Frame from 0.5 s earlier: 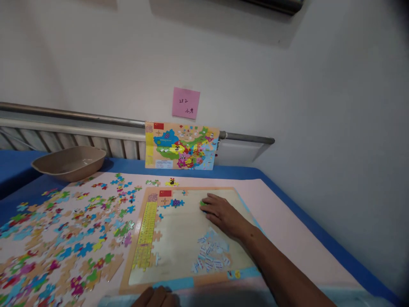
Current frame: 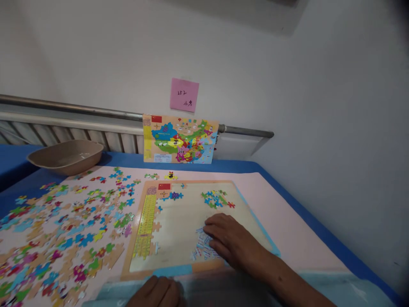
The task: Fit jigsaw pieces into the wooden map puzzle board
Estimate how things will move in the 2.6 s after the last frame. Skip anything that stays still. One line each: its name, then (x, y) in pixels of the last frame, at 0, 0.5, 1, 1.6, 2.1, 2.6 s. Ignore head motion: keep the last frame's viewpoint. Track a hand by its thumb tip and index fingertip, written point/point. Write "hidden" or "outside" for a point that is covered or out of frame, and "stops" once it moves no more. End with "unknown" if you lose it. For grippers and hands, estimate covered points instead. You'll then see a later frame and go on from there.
right hand: (209, 236)/(204, 234) (202, 256)/(197, 237) (194, 250)/(193, 252) (179, 249)/(178, 248) (187, 249)/(181, 249) (211, 224)/(211, 232)

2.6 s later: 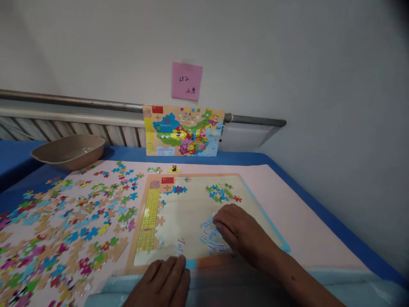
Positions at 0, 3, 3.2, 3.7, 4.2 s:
pale blue jigsaw piece with red heading: (180, 246) (168, 243) stops
right hand: (216, 219)/(216, 227) (173, 248)/(176, 244) (171, 248)/(175, 244) (172, 248)/(173, 245) (169, 252)/(172, 246)

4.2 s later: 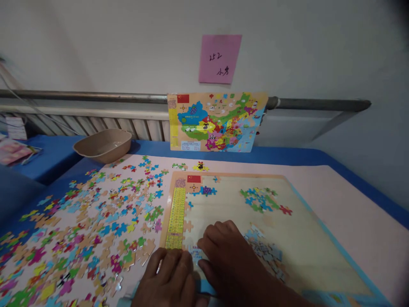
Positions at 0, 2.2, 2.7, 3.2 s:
pale blue jigsaw piece with red heading: (196, 254) (207, 254) stops
right hand: (199, 263)/(202, 257) (249, 240)/(249, 243) (244, 242)/(242, 239) (244, 240)/(243, 239)

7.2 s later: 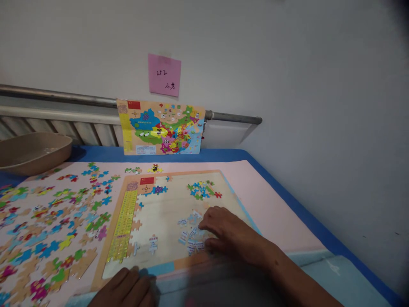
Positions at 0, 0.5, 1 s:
right hand: (207, 240)/(202, 232) (211, 233)/(207, 232) (203, 229)/(203, 238)

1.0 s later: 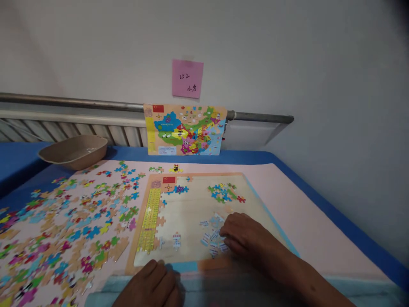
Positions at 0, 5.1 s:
right hand: (227, 234)/(227, 243) (236, 234)/(230, 236)

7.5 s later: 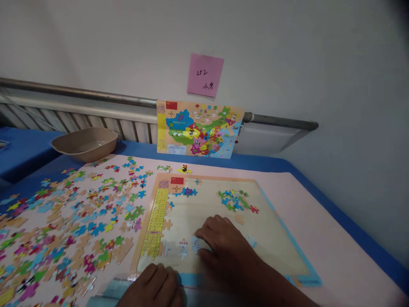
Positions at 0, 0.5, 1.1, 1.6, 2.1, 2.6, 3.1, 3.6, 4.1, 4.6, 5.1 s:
pale blue jigsaw piece with red heading: (183, 247) (183, 247) (183, 247) (173, 249) stops
pale blue jigsaw piece with text: (195, 245) (196, 245) (192, 247) (182, 249) (182, 249) (181, 249) stops
right hand: (205, 250)/(197, 242) (204, 249)/(197, 244) (200, 250)/(194, 243) (184, 253)/(180, 247) (182, 253)/(179, 247) (182, 253)/(178, 246) (181, 251)/(177, 246) (176, 257)/(177, 248) (171, 261)/(175, 248) stops

